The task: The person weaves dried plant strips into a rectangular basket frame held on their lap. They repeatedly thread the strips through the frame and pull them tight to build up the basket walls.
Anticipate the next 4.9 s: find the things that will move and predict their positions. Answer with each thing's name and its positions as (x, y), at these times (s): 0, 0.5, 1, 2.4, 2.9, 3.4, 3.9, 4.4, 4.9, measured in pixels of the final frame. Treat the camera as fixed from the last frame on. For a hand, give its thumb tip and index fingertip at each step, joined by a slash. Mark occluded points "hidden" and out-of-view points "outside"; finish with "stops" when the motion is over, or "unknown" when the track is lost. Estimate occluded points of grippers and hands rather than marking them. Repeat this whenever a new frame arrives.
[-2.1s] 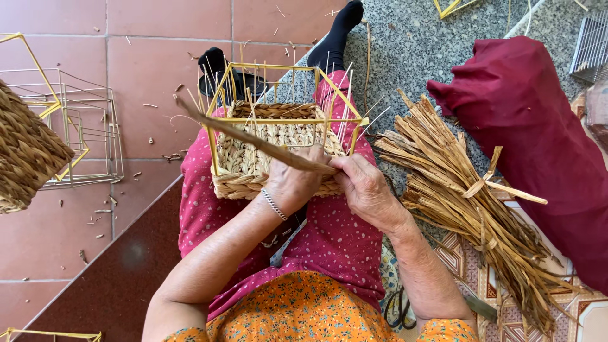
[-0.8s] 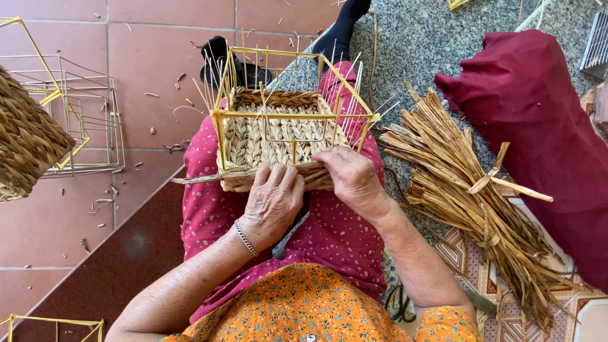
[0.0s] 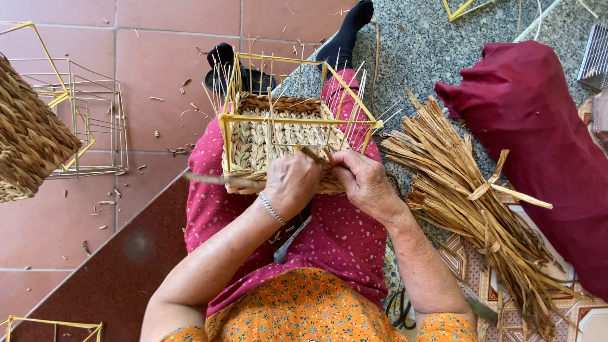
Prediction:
partly woven basket with yellow wire frame: (290, 130) (293, 129) (300, 129) (294, 133) (294, 133) (285, 136) (277, 128) stops
brown dried plant strip: (249, 182) (265, 198) (283, 215) (286, 209) (286, 209) (275, 215) (254, 243) (270, 191) (285, 141)
long pale dried plant strip: hidden hidden hidden (408, 200) (312, 208) (120, 282) (209, 174) (201, 180) (187, 184)
left hand: (305, 163)/(301, 163) (313, 186)/(321, 175) (293, 174)/(292, 167) (358, 214)/(358, 185) (210, 187)/(234, 185) (77, 202)/(56, 179) (307, 167)/(304, 153) (299, 188)/(306, 159) (282, 169)/(279, 154)
right hand: (333, 168)/(331, 161) (321, 167)/(318, 161) (329, 166)/(334, 163) (391, 196)/(392, 195) (323, 218)/(327, 199) (316, 162)/(320, 147) (319, 175)/(321, 170) (316, 148)/(325, 135) (303, 157)/(300, 143)

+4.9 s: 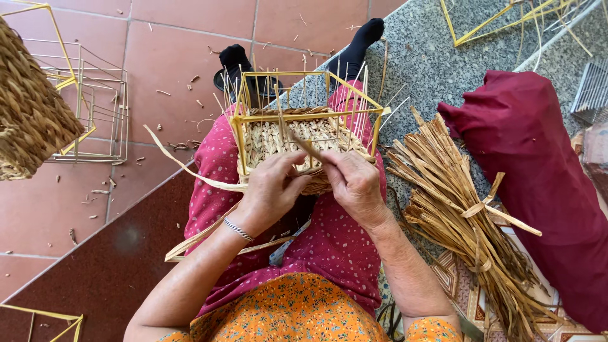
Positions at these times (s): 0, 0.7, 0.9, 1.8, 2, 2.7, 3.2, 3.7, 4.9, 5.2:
brown dried plant strip: (306, 147) (329, 128) (337, 137) (300, 153) (298, 157) (230, 177) hidden hidden hidden hidden
long pale dried plant strip: (209, 181) (215, 191) (213, 190) (207, 200) (208, 200) (229, 206) (210, 167) (241, 159) (203, 210) (208, 213)
left hand: (302, 175)/(301, 159) (302, 163)/(308, 150) (303, 163)/(305, 149) (288, 172)/(289, 163) (282, 174)/(287, 163) (223, 197)/(202, 187) (240, 196)/(243, 186) (290, 163)/(284, 167) (253, 199)/(259, 182) (271, 219)/(274, 193)
right hand: (324, 164)/(323, 151) (308, 166)/(317, 169) (317, 164)/(324, 155) (306, 159)/(317, 154) (305, 152)/(312, 149) (307, 174)/(296, 159) (296, 169)/(295, 163) (308, 171)/(303, 163) (293, 160)/(298, 159) (293, 158)/(282, 155)

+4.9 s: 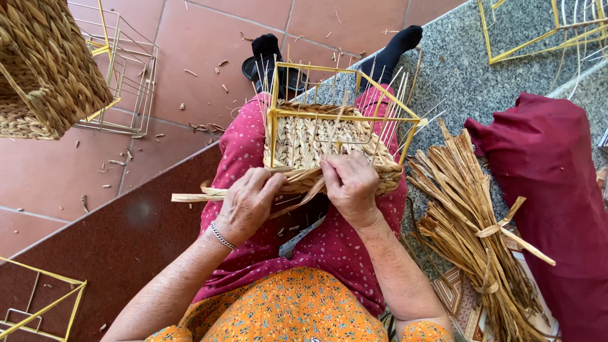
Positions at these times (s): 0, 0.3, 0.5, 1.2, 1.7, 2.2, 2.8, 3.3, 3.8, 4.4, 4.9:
long pale dried plant strip: (219, 195) (224, 198) (220, 200) (230, 190) (265, 209) (226, 187) (226, 187) (226, 187) (249, 188) (237, 139) (242, 146)
long tan dried plant strip: hidden hidden hidden hidden hidden hidden (436, 209) (312, 217) (105, 224) (228, 185) (275, 171)
left hand: (275, 191)/(284, 175) (294, 213)/(304, 189) (289, 183)/(294, 165) (314, 188)/(311, 181) (280, 163)/(269, 160) (275, 162)/(266, 159) (325, 201)/(331, 193) (263, 177)/(276, 177) (32, 159)/(12, 159) (317, 177)/(312, 166) (287, 195)/(277, 176)
right hand: (323, 158)/(328, 158) (323, 157)/(313, 152) (324, 177)/(315, 163) (317, 161)/(317, 157) (318, 167)/(319, 159) (433, 193)/(436, 189) (423, 207)/(425, 208) (329, 224)/(324, 213) (322, 164)/(323, 152) (320, 178)/(321, 175) (318, 152)/(321, 142)

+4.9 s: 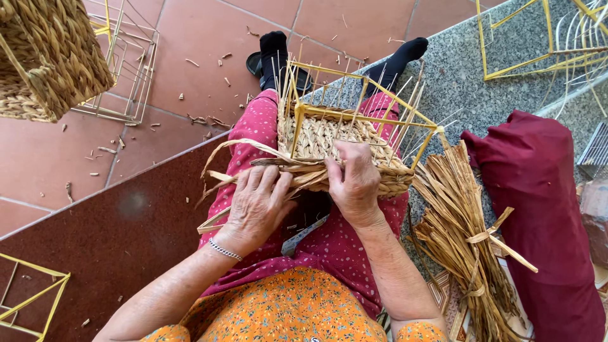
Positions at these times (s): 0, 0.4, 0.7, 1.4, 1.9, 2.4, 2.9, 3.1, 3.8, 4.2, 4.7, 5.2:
long tan dried plant strip: (285, 171) (273, 174) (250, 103) (255, 143) (275, 164) (255, 163) (258, 155) (260, 153) (289, 98) (254, 88) (387, 129) (244, 160)
left hand: (295, 196)/(287, 176) (266, 178)/(266, 169) (305, 229)/(319, 203) (283, 159)/(293, 161) (279, 177)/(271, 146) (231, 173)/(214, 165) (278, 194)/(278, 177) (273, 181)/(272, 170) (292, 166)/(301, 151) (296, 159)/(304, 147) (282, 167)/(285, 152) (191, 137)/(179, 133)
right hand: (328, 156)/(333, 147) (317, 180)/(312, 165) (321, 168)/(322, 160) (323, 162)/(321, 154) (312, 167)/(315, 164) (311, 157)/(323, 146) (309, 162)/(304, 153) (303, 182)/(299, 160) (311, 159)/(311, 155) (293, 176)/(298, 173) (290, 168)/(296, 162) (289, 163)/(293, 154)

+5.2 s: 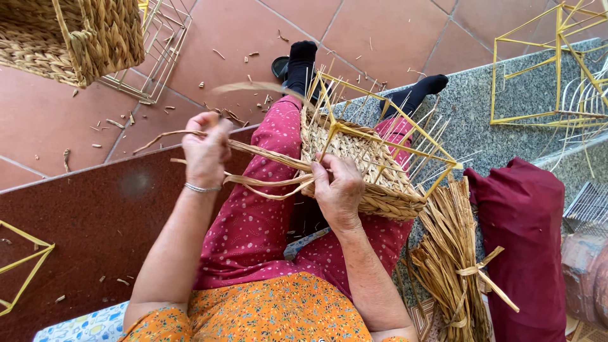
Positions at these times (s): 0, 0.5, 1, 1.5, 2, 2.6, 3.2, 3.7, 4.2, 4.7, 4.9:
partly woven basket with yellow wire frame: (372, 154) (370, 152) (374, 150) (361, 130) (354, 149) (353, 151) (354, 150) (357, 150) (362, 152) (355, 150) (357, 148)
long tan dried plant strip: (266, 154) (270, 153) (298, 161) (345, 125) (346, 189) (327, 170) (357, 184) (353, 175) (325, 187) (328, 176) (328, 174)
left hand: (224, 121)/(213, 115) (296, 189)/(286, 177) (293, 140)/(292, 128) (263, 130)/(253, 110) (291, 171)/(271, 132) (286, 183)/(276, 181) (385, 201)/(392, 191) (386, 173)/(392, 180) (384, 197)/(390, 184) (383, 212)/(391, 197) (375, 200)/(376, 198)
right hand: (315, 165)/(320, 157) (316, 161)/(324, 145) (315, 164)/(321, 151) (435, 169)/(434, 148) (423, 188)/(427, 172) (415, 197)/(420, 185) (419, 192)/(418, 190) (415, 192)/(417, 188) (410, 197)/(412, 193) (412, 187)/(426, 175) (414, 185)/(411, 179)

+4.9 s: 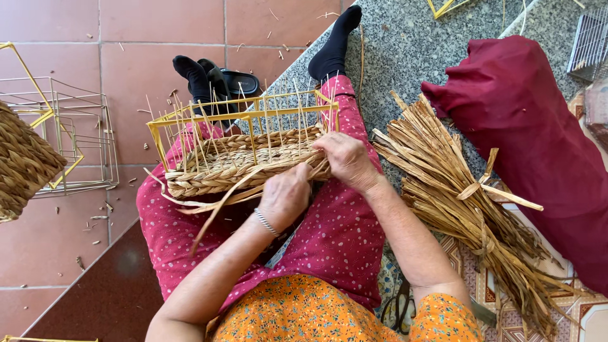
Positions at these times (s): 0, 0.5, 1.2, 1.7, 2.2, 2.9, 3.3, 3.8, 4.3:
long tan dried plant strip: (237, 185) (231, 171) (232, 156) (233, 179) (277, 198) (199, 205) (242, 129) (238, 178) (207, 187)
left hand: (304, 178)/(302, 176) (291, 184)/(302, 174) (303, 141)/(301, 133) (308, 176)/(316, 172) (273, 172)/(278, 162) (266, 169)/(274, 161) (284, 169)/(292, 155) (275, 165)/(288, 169) (256, 174)/(263, 162)
right hand: (323, 145)/(314, 142) (317, 152)/(316, 146) (321, 159)/(315, 149) (309, 154)/(310, 147) (313, 146)/(315, 152) (305, 166)/(299, 153) (307, 159)/(304, 156) (302, 154)/(297, 145) (295, 156)/(295, 147)

